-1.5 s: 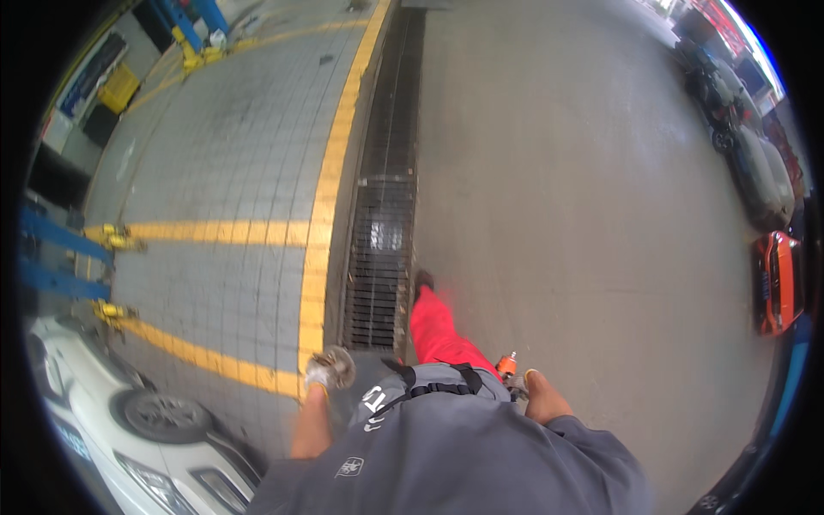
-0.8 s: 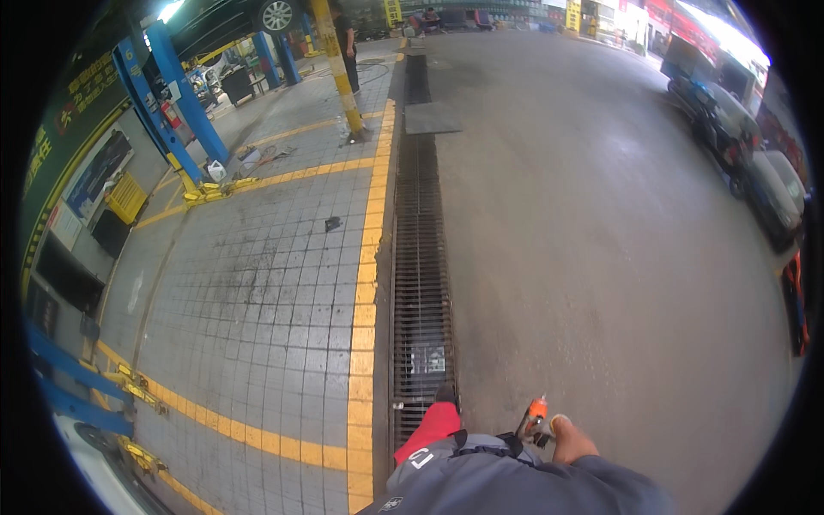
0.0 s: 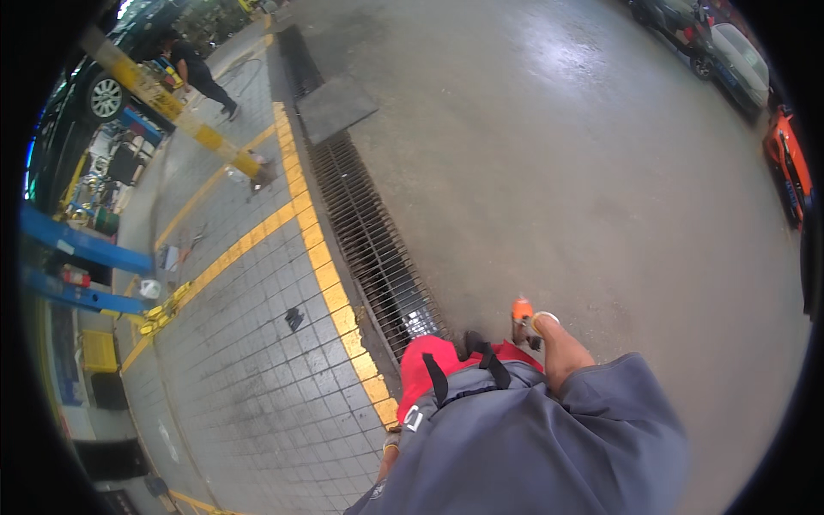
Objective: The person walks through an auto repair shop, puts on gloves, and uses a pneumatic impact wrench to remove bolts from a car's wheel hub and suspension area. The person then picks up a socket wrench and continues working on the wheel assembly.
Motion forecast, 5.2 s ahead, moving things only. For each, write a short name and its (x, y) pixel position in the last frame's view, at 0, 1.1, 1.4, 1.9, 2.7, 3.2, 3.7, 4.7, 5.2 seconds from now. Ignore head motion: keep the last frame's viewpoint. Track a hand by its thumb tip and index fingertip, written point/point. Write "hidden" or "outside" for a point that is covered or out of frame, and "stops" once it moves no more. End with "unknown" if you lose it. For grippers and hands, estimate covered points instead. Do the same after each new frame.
orange and black pneumatic impact wrench: (521, 318) (397, 126) (367, 92) (347, 70) (324, 41) (313, 35) (294, 33) (268, 29) (264, 26)
round metal wheel hub: hidden (294, 194) (285, 164) (275, 129) (266, 93) (262, 78) (251, 68) (230, 60) (232, 53)
left hand: (403, 423)/(401, 419) (300, 188)/(298, 193) (297, 159)/(298, 168) (275, 125)/(269, 136) (275, 83)/(273, 91) (263, 75)/(261, 82) (253, 65)/(251, 71) (231, 57)/(230, 62) (235, 49)/(235, 54)
right hand: (519, 336)/(521, 336) (389, 133)/(402, 136) (363, 96)/(375, 100) (342, 74)/(351, 77) (319, 43)/(327, 45) (308, 37)/(315, 38) (292, 33)/(297, 34) (267, 30)/(269, 30) (261, 26)/(265, 27)

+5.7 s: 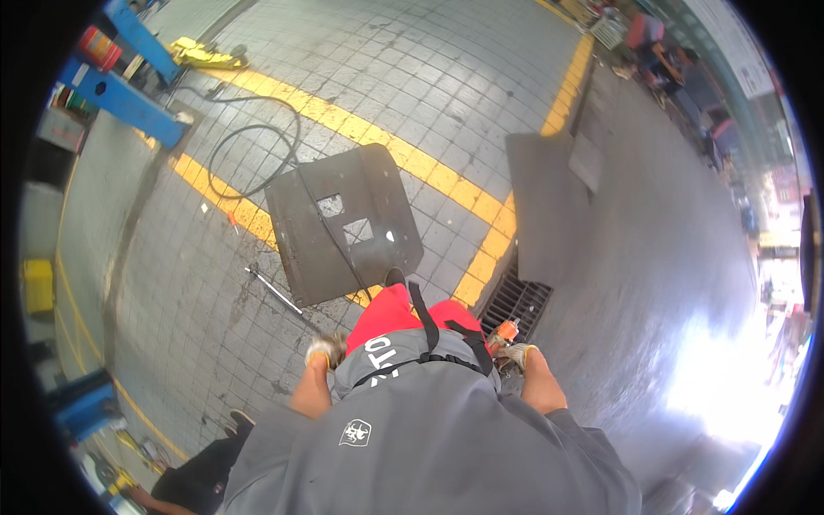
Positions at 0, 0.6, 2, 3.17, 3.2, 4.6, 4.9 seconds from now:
orange and black pneumatic impact wrench: (503, 337) hidden (531, 20) outside outside outside outside
round metal wheel hub: (333, 348) (378, 193) outside outside outside outside hidden
left hand: (344, 343)/(338, 341) (392, 187)/(367, 197) outside outside outside outside outside
right hand: (493, 354)/(497, 360) (508, 174)/(516, 181) (524, 18)/(526, 25) outside outside outside outside

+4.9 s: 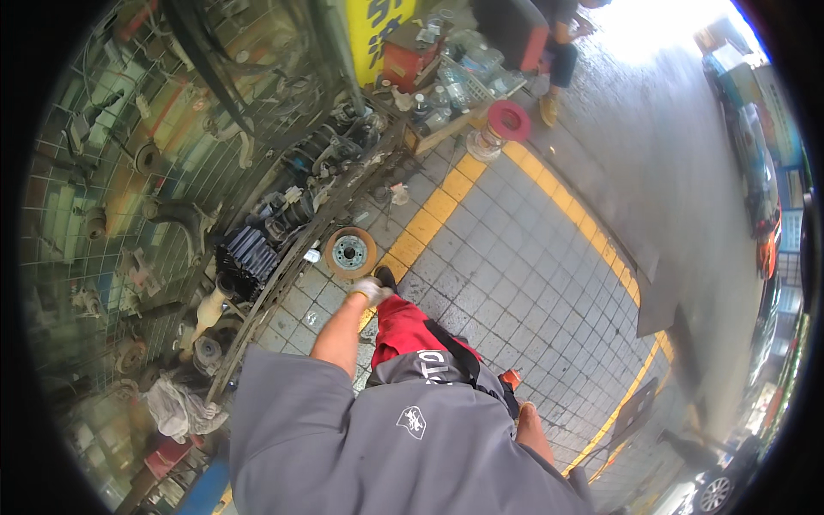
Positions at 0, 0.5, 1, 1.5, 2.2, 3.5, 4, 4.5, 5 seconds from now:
orange and black pneumatic impact wrench: (510, 384) (495, 419) (479, 441) (525, 451) (594, 461) (606, 496) (611, 502) (627, 500) (649, 484)
left hand: (388, 292)/(376, 288) (445, 312)/(433, 307) (528, 313)/(525, 306) (634, 398)/(630, 391) (631, 384)/(627, 378) outside (645, 466)/(644, 461) (656, 458)/(654, 456) (659, 459)/(656, 457)
right hand: (499, 405)/(503, 408) (478, 423)/(476, 428) (479, 434)/(469, 436) (535, 443)/(522, 443) (596, 459)/(588, 461) (609, 492)/(604, 494) (617, 496)/(613, 498) (628, 500)/(624, 502) (648, 487)/(645, 489)

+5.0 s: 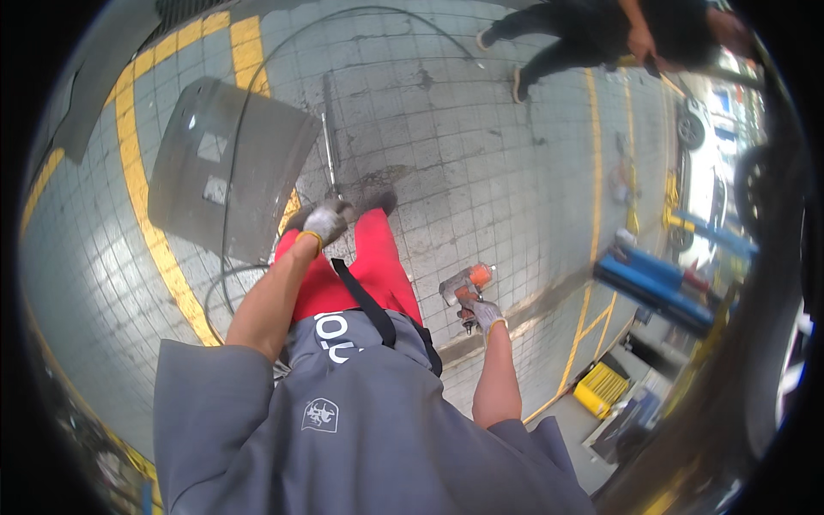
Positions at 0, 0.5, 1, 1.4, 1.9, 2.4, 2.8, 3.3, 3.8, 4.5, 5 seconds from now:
orange and black pneumatic impact wrench: (465, 286) (436, 248) (401, 232) (400, 240) (409, 230) stops
long chrome extension bar: (328, 148) (328, 148) (328, 148) (328, 148) (326, 146) (363, 152) (362, 142) (339, 178) (339, 182) (473, 183) (534, 201)
deep chrome socket: (334, 187) (334, 187) (334, 187) (334, 187) (328, 195) (352, 191) (355, 189) (383, 185) (389, 176) stops
small chrome socket: hidden hidden (344, 197) (344, 197) (344, 197) (344, 197) (344, 197) (344, 197) (362, 198) (406, 199) hidden
left hand: (352, 212)/(347, 208) (334, 194)/(330, 200) (326, 173)/(315, 171) (318, 173)/(310, 172) (331, 166)/(326, 169) (358, 168)/(361, 177) (363, 134)/(362, 145) (342, 193)/(333, 198) (339, 201)/(333, 203) (395, 182)/(405, 195) (477, 234)/(467, 216)
right hand: (460, 299)/(461, 306) (434, 259)/(441, 267) (403, 246)/(402, 250) (409, 239)/(417, 246) (381, 197)/(383, 203) (350, 191)/(343, 206) (354, 190)/(351, 200) (372, 197)/(376, 207) (372, 193)/(373, 201) (522, 174)/(508, 174) (580, 192)/(573, 199)

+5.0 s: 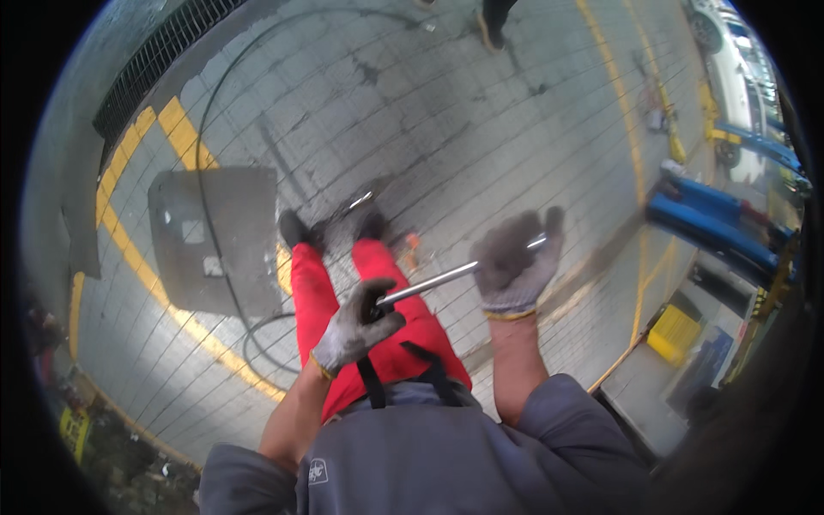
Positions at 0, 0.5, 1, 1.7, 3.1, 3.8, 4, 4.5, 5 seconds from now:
long chrome extension bar: (451, 274) (465, 284) (467, 266) (425, 59) (551, 126) (537, 153) (542, 156) (517, 224) (496, 289)
small chrome socket: hidden hidden hidden (341, 80) (516, 175) (528, 188) (530, 187) (500, 246) hidden
black air hose: (232, 64) (232, 64) (232, 64) (232, 64) (232, 64) (359, 5) (352, 21) (348, 92) (429, 228)
left hand: (396, 319)/(388, 289) (449, 329)/(435, 315) (462, 313)/(446, 296) (297, 78)/(335, 68) (498, 188)/(514, 169) (516, 200)/(520, 181) (518, 199)/(521, 181) (485, 252)/(484, 245) (456, 265)/(450, 264)
right hand: (552, 213)/(529, 242) (546, 186)/(527, 218) (531, 166)/(516, 194) (511, 105)/(490, 117) (481, 42)/(482, 43) (429, 34)/(429, 28) (422, 53)/(423, 51) (373, 107)/(372, 104) (537, 208)/(540, 201)

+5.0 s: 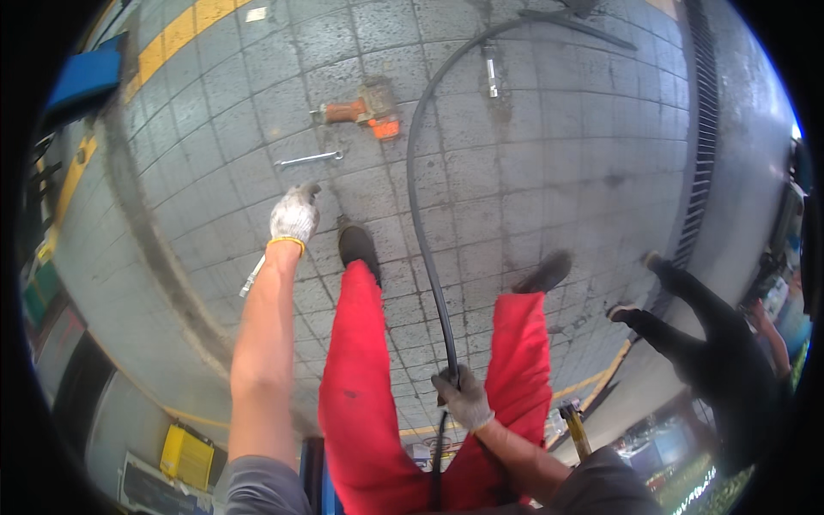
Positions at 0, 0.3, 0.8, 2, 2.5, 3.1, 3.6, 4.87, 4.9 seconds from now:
long chrome extension bar: (254, 274) (268, 193) (252, 140) outside hidden hidden hidden hidden hidden
black air hose: (412, 167) (419, 183) (396, 211) outside outside hidden hidden hidden hidden
left hand: (311, 198)/(313, 187) (333, 140)/(330, 120) (357, 144)/(353, 132) unknown
right hand: (434, 380)/(442, 383) (414, 423)/(422, 419) (351, 438)/(362, 410) outside outside unknown

